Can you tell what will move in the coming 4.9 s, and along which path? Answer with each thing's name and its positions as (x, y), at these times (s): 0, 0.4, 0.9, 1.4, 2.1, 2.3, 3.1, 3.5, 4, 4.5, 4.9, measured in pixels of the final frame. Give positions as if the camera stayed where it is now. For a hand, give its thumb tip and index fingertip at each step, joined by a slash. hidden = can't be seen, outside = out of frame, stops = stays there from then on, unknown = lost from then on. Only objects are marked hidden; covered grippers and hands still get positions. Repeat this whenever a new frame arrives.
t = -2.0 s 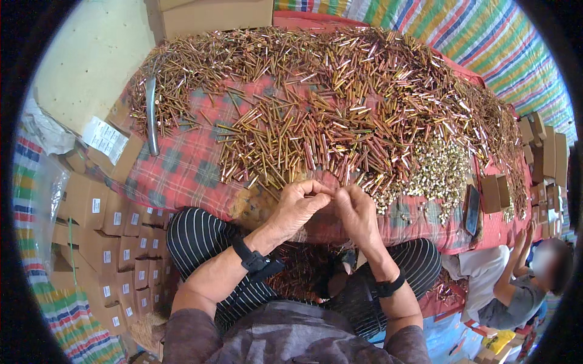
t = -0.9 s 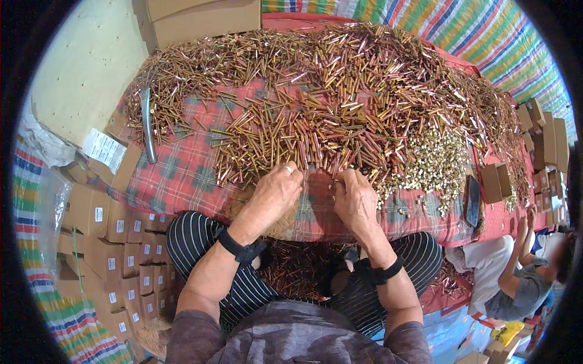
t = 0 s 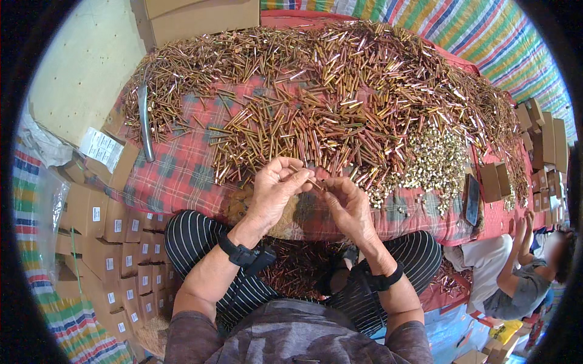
brass-coloured metal sleeve: (321, 186) (341, 181) (340, 179) hidden hidden hidden hidden hidden hidden hidden hidden
long brass-coloured screw: (305, 177) (309, 191) (322, 187) (326, 186) (317, 193) (317, 194) (318, 194) hidden hidden hidden hidden
brass-coloured metal sleeve: hidden hidden hidden hidden hidden hidden hidden hidden hidden (345, 162) (330, 174)
left hand: (304, 172)/(302, 165) (313, 181)/(315, 163) (320, 194)/(327, 187) (320, 188)/(324, 184) (309, 190)/(310, 190) (309, 191)/(311, 190) (314, 198)/(315, 196) (296, 174)/(288, 170) (277, 173)/(275, 160) (291, 166)/(291, 160) (309, 175)/(315, 166)
right hand: (326, 194)/(325, 186) (342, 182)/(349, 170) (343, 182)/(351, 172) (331, 185)/(332, 185) (324, 195)/(323, 190) (323, 197)/(322, 192) (322, 196)/(329, 199) (337, 171)/(348, 173) (336, 174)/(342, 164) (348, 170)/(354, 161) (345, 184)/(344, 176)

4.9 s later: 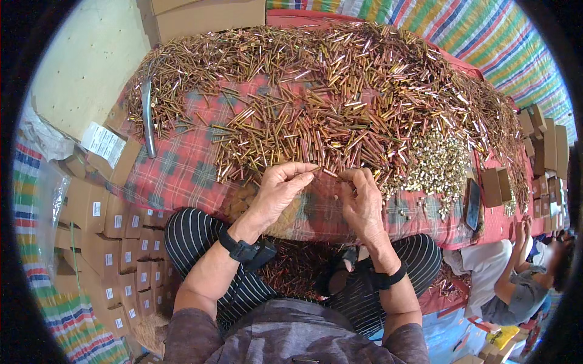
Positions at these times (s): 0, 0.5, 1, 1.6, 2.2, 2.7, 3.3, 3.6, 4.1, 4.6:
long brass-coloured screw: (312, 170) (307, 180) (320, 182) (322, 192) (323, 196) (325, 197) hidden hidden hidden hidden
brass-coloured metal sleeve: hidden hidden hidden hidden hidden hidden hidden (339, 184) (327, 197) (311, 191)
left hand: (312, 175)/(318, 167) (311, 183)/(317, 176) (314, 180)/(320, 178) (315, 188)/(317, 188) (318, 194)/(320, 193) (320, 195)/(321, 194) (285, 178)/(283, 169) (287, 183)/(293, 174) (267, 177)/(275, 173) (275, 189)/(281, 178)
right hand: (347, 185)/(346, 177) (348, 186)/(344, 178) (339, 197)/(340, 191) (330, 195)/(328, 188) (329, 193)/(330, 195) (325, 196)/(330, 199) (341, 184)/(346, 176) (344, 192)/(344, 179) (337, 191)/(340, 187) (321, 198)/(325, 192)

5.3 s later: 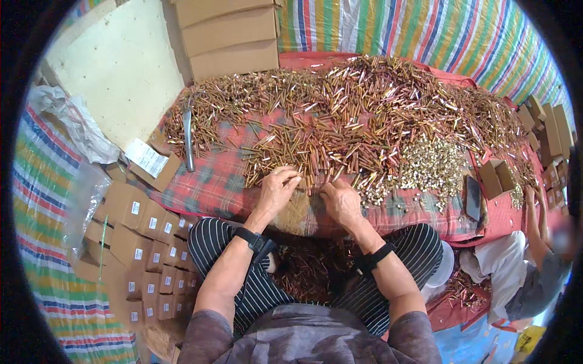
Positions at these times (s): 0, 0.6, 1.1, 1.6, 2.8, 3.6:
brass-coloured metal sleeve: (316, 192) (330, 199) (330, 199) (333, 199) (319, 189) hidden
long brass-coloured screw: hidden (295, 177) (301, 188) (302, 188) (313, 191) (315, 195)
left hand: (299, 180)/(296, 174) (286, 177)/(288, 173) (298, 189)/(303, 187) (296, 192)/(300, 190) (313, 195)/(318, 192) (308, 196)/(310, 195)
right hand: (324, 195)/(327, 191) (294, 243)/(283, 226) (324, 307)/(292, 303) (338, 202)/(337, 194) (327, 194)/(324, 187) (321, 197)/(319, 191)

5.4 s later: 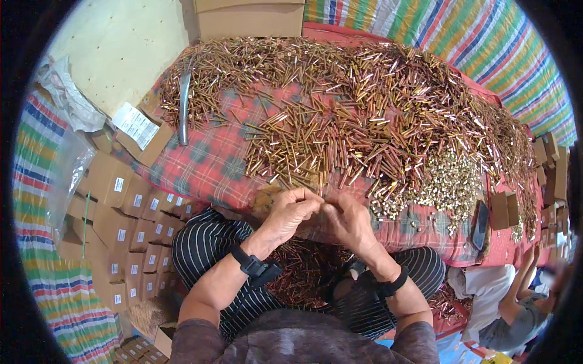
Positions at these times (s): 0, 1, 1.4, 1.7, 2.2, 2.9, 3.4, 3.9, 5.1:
long brass-coloured screw: hidden (313, 180) (317, 183) (318, 184) (320, 186) (323, 191) (328, 198) (329, 196) (328, 200)
brass-coloured metal sleeve: hidden hidden (335, 184) (336, 184) (336, 186) (326, 192) (320, 198) hidden hidden
left hand: (318, 204)/(320, 202) (305, 186)/(308, 186) (308, 184)/(309, 183) (310, 186)/(310, 184) (311, 188)/(311, 186) (322, 197)/(323, 191) (318, 195)/(325, 196) (320, 198)/(325, 196) (320, 200)/(320, 200)
right hand: (327, 206)/(333, 205) (334, 196)/(339, 191) (342, 194)/(342, 185) (346, 195)/(346, 184) (349, 197)/(347, 184) (334, 210)/(331, 194) (375, 212)/(385, 203) (358, 190)/(359, 188) (334, 203)/(335, 198)

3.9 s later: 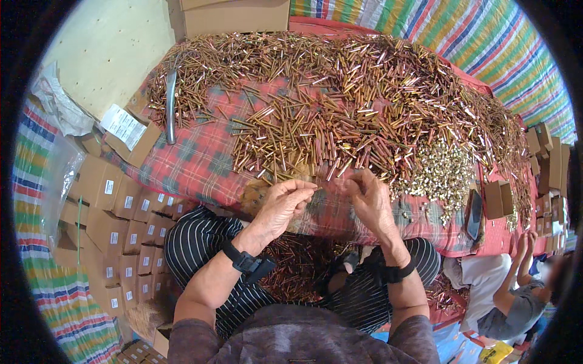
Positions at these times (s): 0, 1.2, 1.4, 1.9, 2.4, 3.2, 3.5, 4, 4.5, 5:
long brass-coloured screw: hidden hidden hidden hidden hidden hidden hidden (316, 181) (313, 193) (314, 190)
left hand: (311, 191)/(316, 189) (310, 193)/(310, 193) (312, 194)/(312, 194) (310, 195)/(311, 195) (312, 196)/(311, 197) (304, 187)/(307, 179) (302, 174)/(306, 163) (310, 187)/(318, 179) (310, 193)/(315, 190) (312, 188)/(314, 189)
right hand: (349, 182)/(350, 180) (325, 196)/(326, 191) (325, 196)/(327, 196) (323, 196)/(327, 201) (325, 192)/(329, 202) (340, 180)/(339, 176) (340, 182)/(336, 175) (336, 188)/(328, 177) (334, 194)/(328, 178) (356, 193)/(357, 187)

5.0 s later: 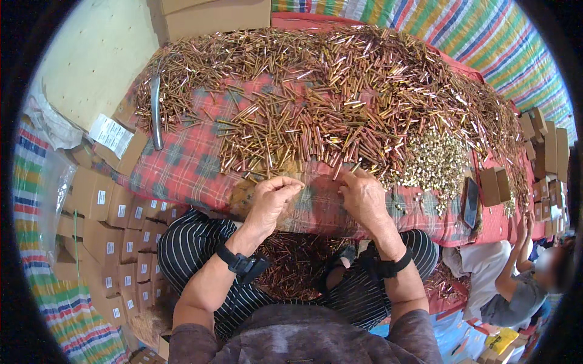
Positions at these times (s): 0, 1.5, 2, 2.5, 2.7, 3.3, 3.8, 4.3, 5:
long brass-coloured screw: hidden hidden hidden hidden hidden hidden hidden (297, 170) (283, 172)
brass-coloured metal sleeve: hidden hidden hidden hidden hidden hidden hidden (319, 175) (309, 185)
left hand: (300, 186)/(302, 187) (294, 189)/(294, 189) (297, 190)/(297, 190) (298, 192)/(295, 194) (301, 193)/(299, 195) (298, 200)/(296, 198) (264, 177)/(263, 171) (289, 178)/(289, 178) (289, 175)/(290, 172)
right hand: (346, 187)/(347, 181) (342, 184)/(343, 179) (314, 191)/(311, 188) (311, 195)/(311, 191) (309, 194)/(310, 194) (325, 188)/(332, 190) (336, 180)/(330, 172) (327, 182)/(327, 171) (320, 195)/(317, 183)

